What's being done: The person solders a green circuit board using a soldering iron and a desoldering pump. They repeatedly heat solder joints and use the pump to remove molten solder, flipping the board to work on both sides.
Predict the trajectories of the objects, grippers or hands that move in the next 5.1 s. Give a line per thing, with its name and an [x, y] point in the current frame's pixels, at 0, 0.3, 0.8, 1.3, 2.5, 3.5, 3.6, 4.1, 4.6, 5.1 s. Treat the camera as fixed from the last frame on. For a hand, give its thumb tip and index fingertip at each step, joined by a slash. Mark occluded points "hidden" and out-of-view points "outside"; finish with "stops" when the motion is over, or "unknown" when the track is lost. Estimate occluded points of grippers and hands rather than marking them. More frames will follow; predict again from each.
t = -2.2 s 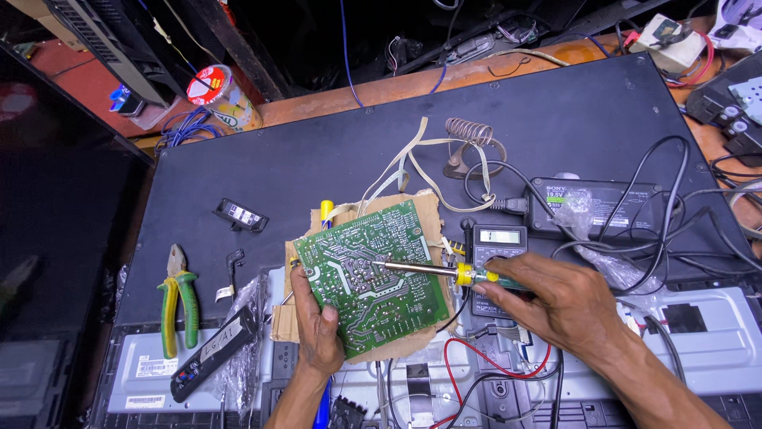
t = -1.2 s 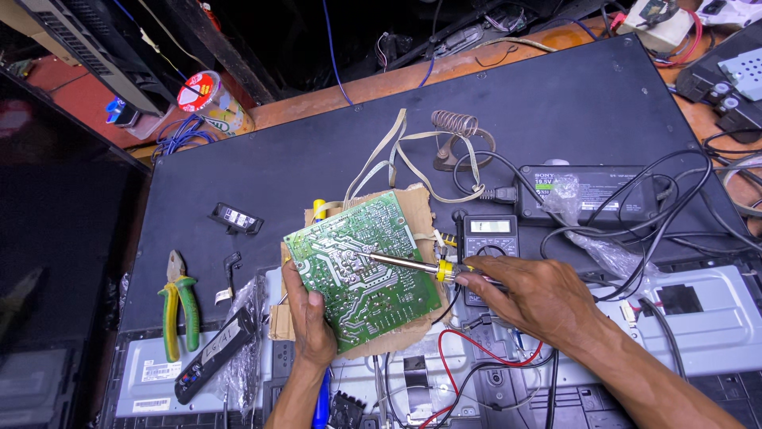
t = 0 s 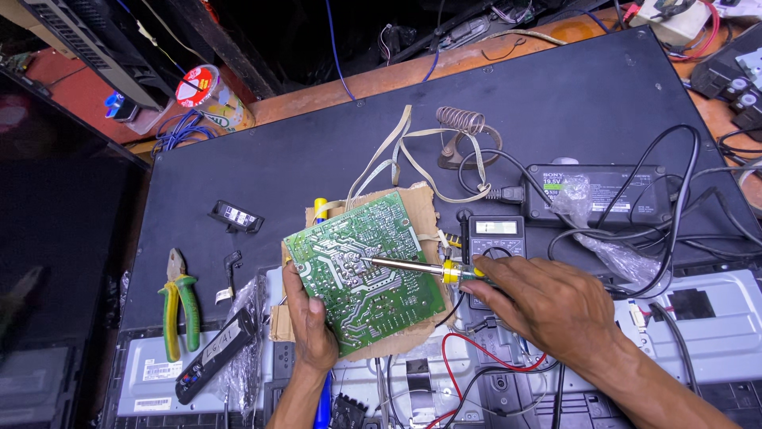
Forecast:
soldering iron with yellow collar: [450, 272] [453, 266] [471, 247] [456, 271] [454, 272] [461, 255] [460, 252] [458, 252] [490, 245] [509, 248]
left hand: [312, 303]/[302, 250] [311, 297]/[309, 251] [301, 270]/[319, 257] [294, 273]/[314, 276] [299, 283]/[317, 259] [296, 272]/[311, 242] [295, 273]/[318, 260] [279, 274]/[313, 243] [298, 273]/[315, 274] [353, 320]/[349, 296]
right hand: [467, 291]/[480, 263] [466, 281]/[484, 259] [485, 264]/[491, 237] [476, 286]/[480, 268] [475, 281]/[477, 265] [477, 275]/[487, 249] [476, 271]/[486, 246] [474, 267]/[483, 242] [508, 264]/[499, 234] [520, 269]/[504, 256]

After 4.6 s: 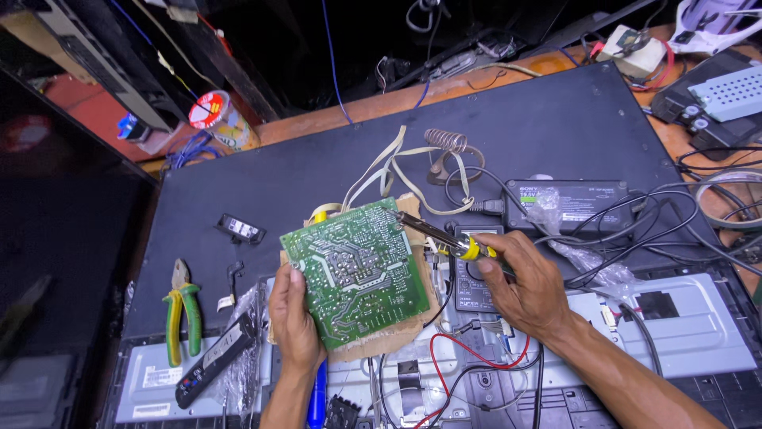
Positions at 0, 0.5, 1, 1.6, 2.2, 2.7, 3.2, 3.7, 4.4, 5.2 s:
green circuit board: [355, 273] [365, 267] [411, 255] [421, 258] [407, 265] [406, 262] [385, 250] [308, 271] [299, 261] [397, 214]
soldering iron with yellow collar: [469, 248] [486, 249] [493, 259] [494, 233] [474, 235] [476, 238] [508, 236] [495, 257] [476, 265] [505, 227]
left hand: [297, 274]/[313, 276] [346, 313]/[344, 292] [464, 331]/[455, 293] [417, 301]/[378, 227] [381, 272]/[366, 240] [406, 301]/[362, 236] [385, 283]/[343, 232] [326, 251]/[369, 242] [335, 248]/[349, 239] [411, 232]/[400, 228]
right hand: [485, 264]/[477, 238] [494, 267]/[483, 258] [459, 276]/[461, 265] [465, 249]/[468, 246] [463, 248]/[465, 237] [464, 249]/[465, 240] [486, 242]/[486, 229] [476, 258]/[474, 243] [464, 274]/[462, 252] [482, 248]/[476, 241]

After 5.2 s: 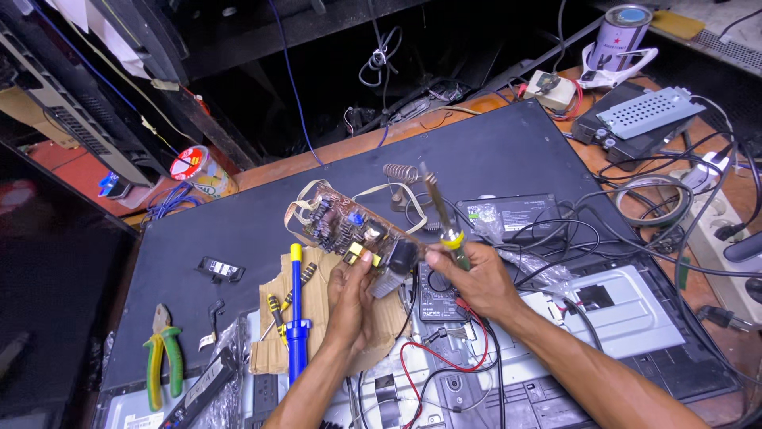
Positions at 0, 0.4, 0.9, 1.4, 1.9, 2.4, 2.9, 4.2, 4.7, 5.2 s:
green circuit board: [361, 237] [363, 272] [351, 305] [350, 299] [352, 294] [347, 295] [346, 293] [362, 260] [351, 297] [349, 295]
soldering iron with yellow collar: [452, 240] [445, 254] [410, 318] [405, 287] [405, 276] [403, 279] [407, 276] [437, 249] [424, 273] [417, 273]
left hand: [373, 251]/[366, 251] [321, 282]/[345, 280] [284, 314]/[308, 299] [292, 280]/[306, 271] [295, 276]/[300, 266] [298, 296]/[281, 263] [329, 334]/[329, 331] [351, 263]/[337, 253] [347, 343]/[341, 346] [321, 379]/[323, 367]
right hand: [435, 259]/[431, 254] [423, 270]/[419, 263] [417, 351]/[405, 318] [414, 302]/[411, 281] [414, 287]/[419, 270] [410, 289]/[417, 273] [414, 287]/[421, 271] [440, 260]/[450, 244] [429, 277]/[432, 263] [429, 281]/[432, 264]

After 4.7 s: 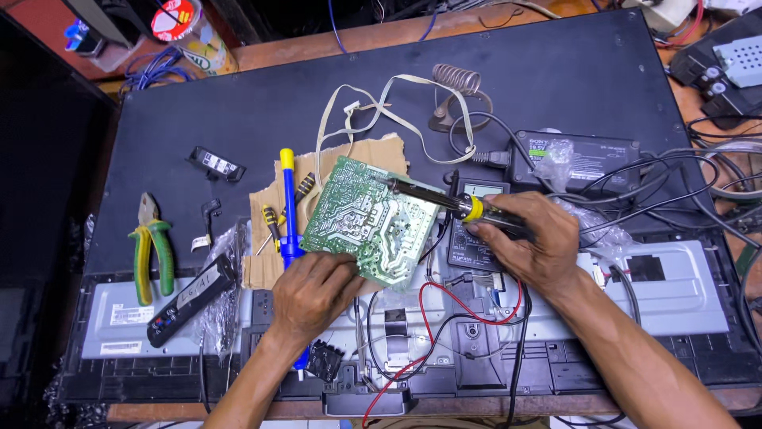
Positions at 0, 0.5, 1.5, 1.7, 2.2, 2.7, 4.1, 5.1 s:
soldering iron with yellow collar: [473, 210] [467, 210] [463, 230] [466, 237] [458, 247] [453, 250] [460, 250] [457, 258]
left hand: [361, 271]/[354, 273] [333, 309]/[334, 296] [349, 253]/[354, 248] [352, 266]/[355, 264] [353, 279]/[358, 267] [355, 279]/[362, 268] [356, 276]/[361, 265] [361, 279]/[366, 269]
right hand: [477, 215]/[487, 200] [478, 222]/[491, 203] [481, 231]/[489, 215] [489, 234]/[496, 223] [478, 244]/[486, 232] [473, 245]/[483, 239] [481, 251]/[491, 236] [474, 261]/[488, 243]

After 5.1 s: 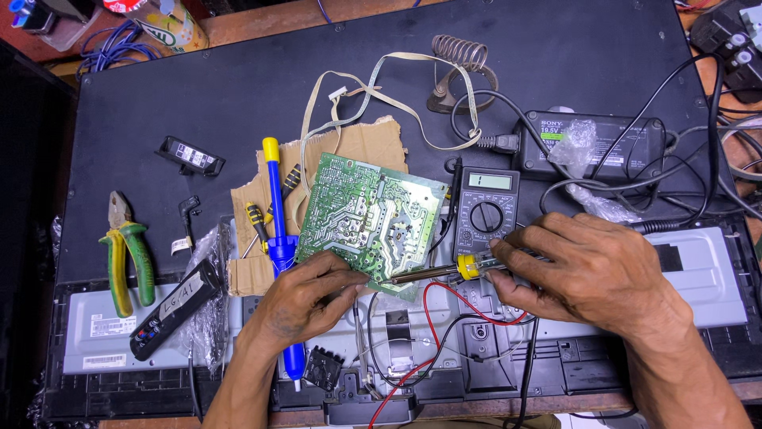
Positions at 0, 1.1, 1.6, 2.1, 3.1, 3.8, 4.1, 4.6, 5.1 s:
soldering iron with yellow collar: [468, 267] [466, 268] [465, 269] [469, 271] [498, 244] [533, 185] [499, 197] [433, 233] [478, 292]
blue and yellow desoldering pump: [283, 253] [283, 253] [283, 253] [281, 267] outside [404, 384] [417, 402] [430, 415] [159, 426]
left hand: [360, 289]/[366, 278] [363, 291]/[372, 281] [349, 317]/[335, 296] [299, 276]/[257, 250] [168, 347]/[163, 286] [393, 379]/[382, 338] [446, 419]/[396, 362] [489, 423]/[421, 380] outside/[247, 369]
right hand: [487, 271]/[502, 250] [487, 272]/[499, 250] [487, 275]/[500, 255] [489, 273]/[506, 257] [531, 264]/[530, 231] [545, 221]/[515, 202] [513, 233]/[496, 220] [451, 268]/[437, 245] [512, 328]/[506, 281]

